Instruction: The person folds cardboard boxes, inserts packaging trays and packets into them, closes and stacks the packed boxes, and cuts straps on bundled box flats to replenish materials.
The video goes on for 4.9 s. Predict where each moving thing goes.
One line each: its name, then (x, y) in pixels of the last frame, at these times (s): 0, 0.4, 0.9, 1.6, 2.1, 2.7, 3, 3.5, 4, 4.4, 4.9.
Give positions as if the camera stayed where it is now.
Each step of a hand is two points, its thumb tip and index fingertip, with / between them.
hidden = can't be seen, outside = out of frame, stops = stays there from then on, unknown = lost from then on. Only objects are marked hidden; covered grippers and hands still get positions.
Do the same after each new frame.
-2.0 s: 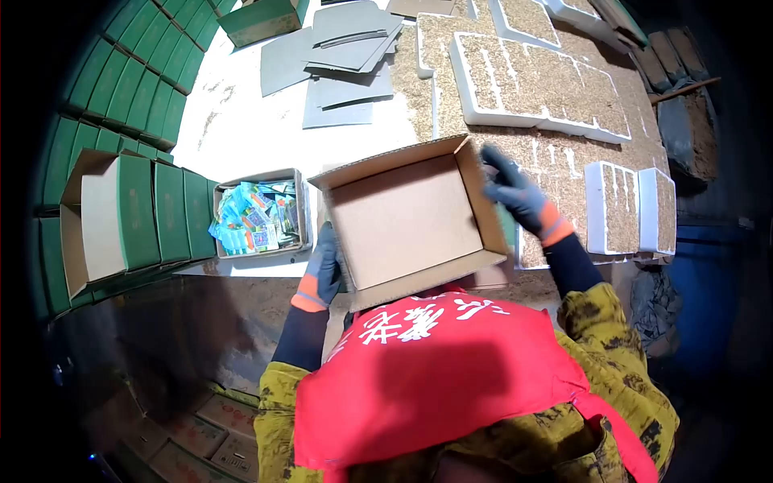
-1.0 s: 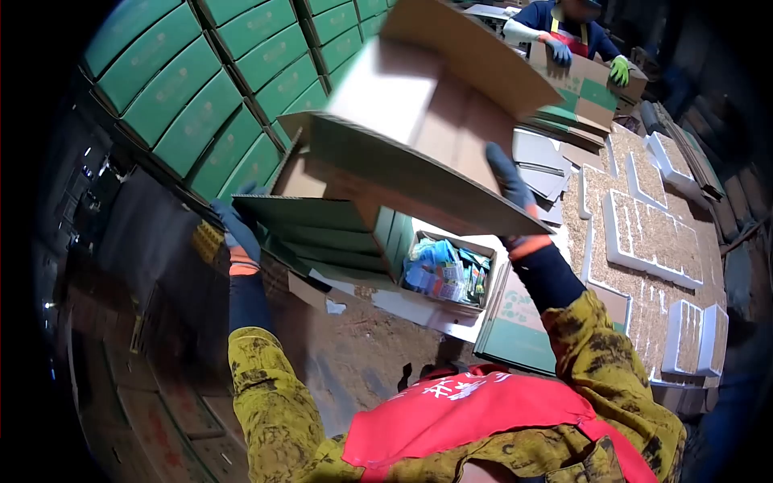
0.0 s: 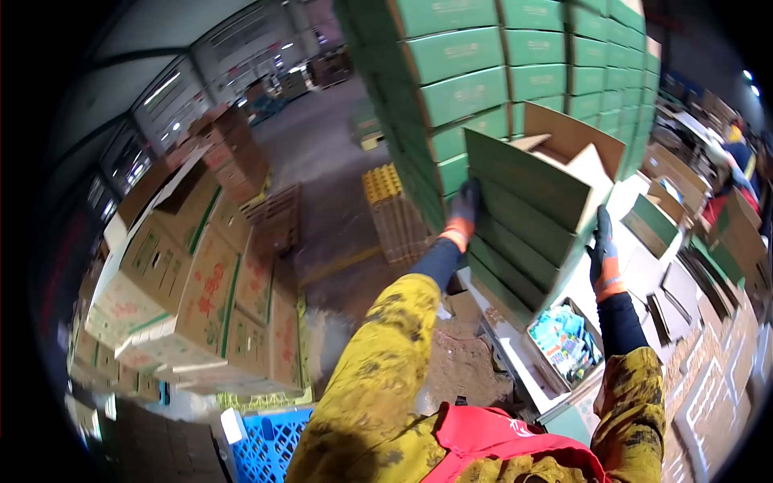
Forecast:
green cardboard box: (580, 417) (580, 417) (580, 417) (612, 447) (624, 441) (618, 443) (615, 438) (641, 459) (608, 455) outside outside
left hand: (474, 188)/(474, 181) (642, 306)/(684, 223) (676, 379)/(704, 349) (589, 413)/(586, 390) (608, 407)/(593, 394) (594, 400)/(594, 380) (590, 401)/(587, 381) (644, 426)/(655, 400) (649, 420)/(648, 405) (667, 421)/(665, 408) (659, 452)/(636, 456)

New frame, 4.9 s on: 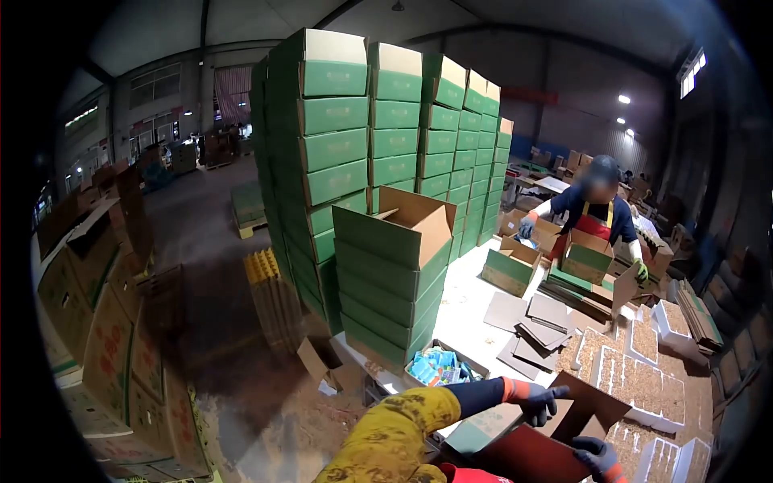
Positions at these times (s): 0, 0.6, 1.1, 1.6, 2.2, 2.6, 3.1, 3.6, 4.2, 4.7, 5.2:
green cardboard box: (556, 435) (565, 425) (561, 433) (567, 417) (502, 425) (501, 427) (515, 431) (512, 420) (544, 426) stops
white foam tray of sawdust: (658, 462) (658, 462) (658, 462) (658, 462) (658, 462) (670, 446) (667, 441) (592, 410) (541, 421) stops
left hand: (569, 406)/(551, 424) (552, 414)/(540, 393) (554, 402)/(532, 380) (522, 390)/(531, 382) (493, 390)/(490, 376) (500, 389)/(494, 374) (514, 390)/(514, 375) (519, 387)/(520, 380) (453, 373)/(458, 360) (455, 364)/(458, 362) (460, 359)/(458, 358)
right hand: (574, 457)/(577, 442) (572, 441)/(576, 429) (569, 460)/(583, 435) (608, 442)/(609, 434) outside (666, 475)/outside (667, 465)/(667, 472) (623, 433)/(629, 421) (564, 430)/(577, 434) (545, 368)/(548, 353) (559, 365)/(558, 362)

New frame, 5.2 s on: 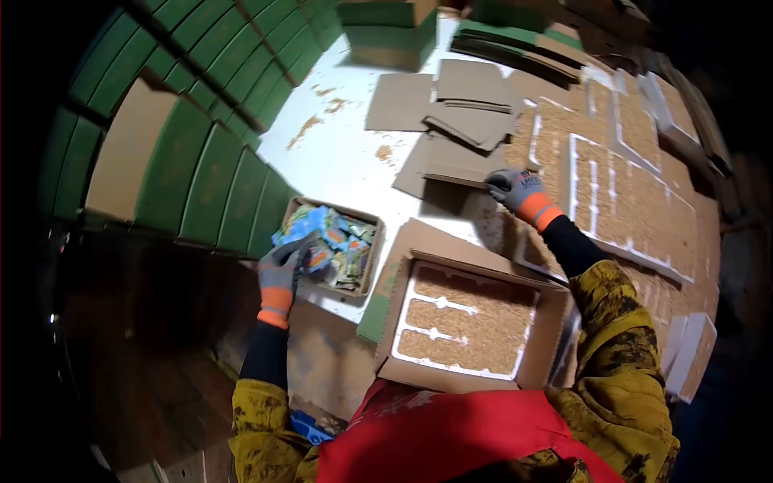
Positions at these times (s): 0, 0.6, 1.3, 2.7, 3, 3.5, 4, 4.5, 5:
green cardboard box: (471, 324) (471, 340) (467, 325) (122, 129) (123, 121) stops
green cardboard box: (405, 260) (405, 260) (405, 260) (405, 260) (405, 260) (473, 294) (464, 292) (485, 287) (460, 277)
cardboard liner sheet: (459, 169) (477, 326) (457, 321) hidden hidden hidden hidden hidden hidden
left hand: (301, 249)/(303, 243) (385, 313)/(367, 271) (396, 306)/(406, 291) (99, 207)/(105, 189) (100, 220)/(101, 208) (430, 364)/(431, 329) (438, 335)/(432, 301) (446, 329)/(457, 307) (439, 331)/(426, 315)
right hand: (494, 186)/(492, 178) (542, 376)/(557, 355) (515, 340)/(537, 314) (144, 158)/(147, 105) (119, 169)/(150, 143) (542, 339)/(562, 331) (550, 347)/(573, 333) (617, 368)/(643, 357) (511, 460)/(519, 446)

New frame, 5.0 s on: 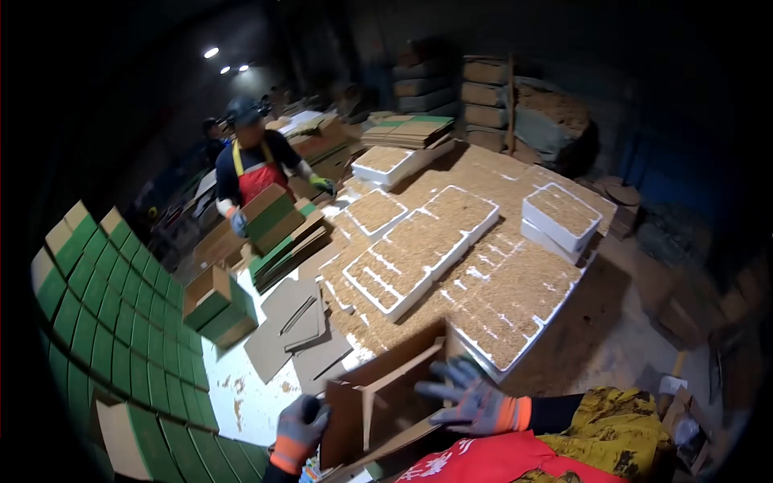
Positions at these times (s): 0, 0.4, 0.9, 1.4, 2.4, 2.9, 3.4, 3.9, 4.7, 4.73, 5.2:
green cardboard box: (386, 398) (406, 401) (401, 406) (391, 400) (405, 410) (412, 390) (421, 387) (432, 377) (426, 383) stops
white foam tray of sawdust: (562, 213) (562, 213) (562, 213) (562, 213) (565, 225) (504, 279) (417, 381) (427, 387) (434, 395) stops
left hand: (329, 413)/(320, 414) (385, 388)/(391, 394) (354, 406)/(335, 411) (337, 422)/(335, 412) (362, 413)/(345, 394) (371, 406)/(365, 388) (354, 407)/(346, 397) (323, 443)/(319, 447) (310, 456)/(306, 457) (309, 455)/(304, 456) (294, 467)/(293, 471)
right hand: (449, 425)/(435, 416) (436, 401)/(421, 378) (437, 392)/(427, 377) (447, 410)/(445, 391) (580, 246)/(587, 241) (554, 287)/(544, 282) (440, 378)/(438, 341) (443, 387)/(448, 372) (344, 356)/(324, 340) (345, 357)/(324, 339) (340, 337)/(336, 332)

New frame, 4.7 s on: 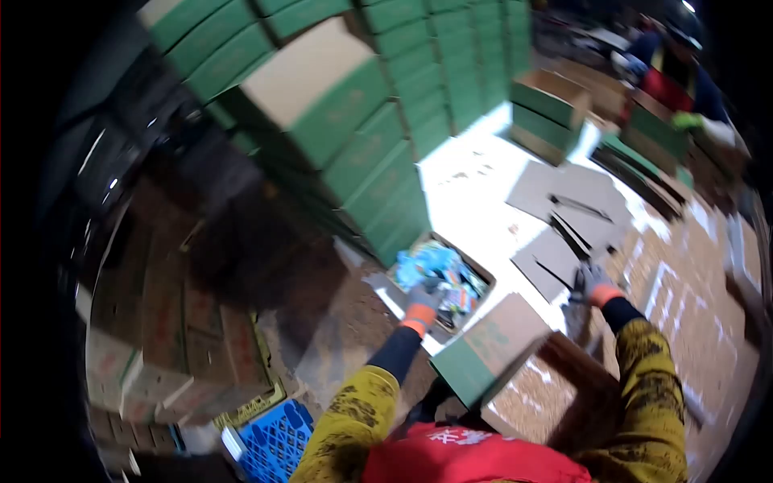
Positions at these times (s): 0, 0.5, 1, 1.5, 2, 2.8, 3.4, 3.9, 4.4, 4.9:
green cardboard box: (553, 392) (553, 392) (553, 392) (554, 392) (552, 399) (559, 405) (440, 20) (269, 49) (312, 36) (312, 36)
green cardboard box: (489, 348) (489, 348) (489, 348) (489, 348) (489, 348) (489, 348) (489, 348) (489, 348) (489, 348) (529, 385)
cardboard liner sheet: (558, 260) (576, 262) (598, 310) (738, 343) (557, 405) hidden hidden hidden hidden hidden
cardboard liner sheet: hidden hidden (588, 314) (630, 331) stops
small blue packet: hidden (411, 274) (585, 405) (560, 403) hidden hidden hidden hidden hidden hidden
left hand: (445, 290)/(441, 281) (424, 280)/(418, 277) (550, 418)/(567, 411) (531, 376)/(527, 334) (510, 379)/(534, 361) (539, 397)/(526, 355) (207, 120)/(201, 107) (253, 117)/(260, 104) (269, 144)/(252, 127) (506, 341)/(486, 311)
right hand: (572, 296)/(585, 263) (597, 288)/(600, 280) (630, 341)/(630, 338) (717, 402)/(720, 390) (575, 451)/(587, 442) (584, 426)/(598, 416) (487, 111)/(489, 101) (280, 39)/(342, 29) (440, 283)/(460, 262) (570, 421)/(595, 429)

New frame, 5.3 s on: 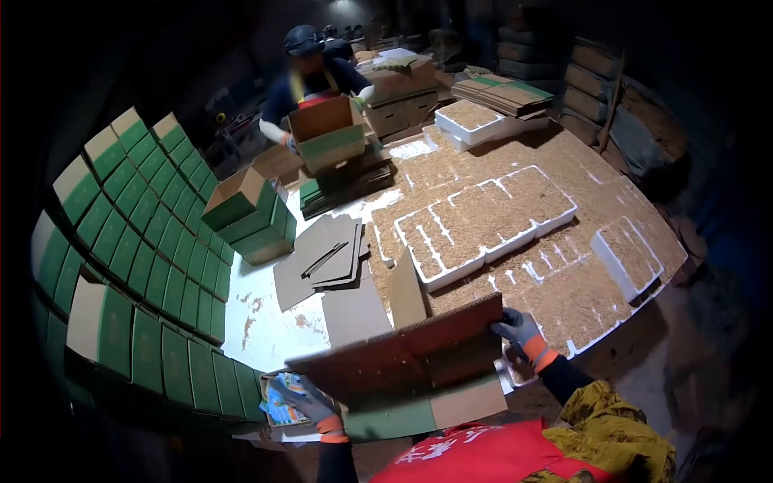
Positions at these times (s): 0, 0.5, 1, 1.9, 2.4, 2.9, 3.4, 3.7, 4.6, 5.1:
green cardboard box: (399, 356) (399, 378) (387, 394) (392, 408) (384, 394) (387, 393) (386, 393) (394, 382) (363, 396) (367, 392)
white foam tray of sawdust: (628, 256) (628, 256) (628, 256) (628, 256) (628, 256) (628, 253) (566, 324) (558, 325) (363, 392) (363, 390)
left hand: (306, 379)/(277, 380) (335, 382)/(340, 379) (369, 414)/(360, 399) (339, 388)/(330, 381) (329, 379)/(326, 361) (325, 390)/(329, 377) (323, 381)/(325, 376) (335, 381)/(339, 374) (306, 391)/(306, 381) (298, 410)/(291, 399)
right hand: (491, 330)/(488, 316) (402, 398)/(392, 359) (435, 456)/(420, 445) (462, 342)/(461, 345) (447, 429)/(434, 416) (626, 291)/(638, 281) (571, 378)/(585, 361) (582, 357)/(584, 350) (399, 390)/(411, 362) (376, 332)/(376, 323)

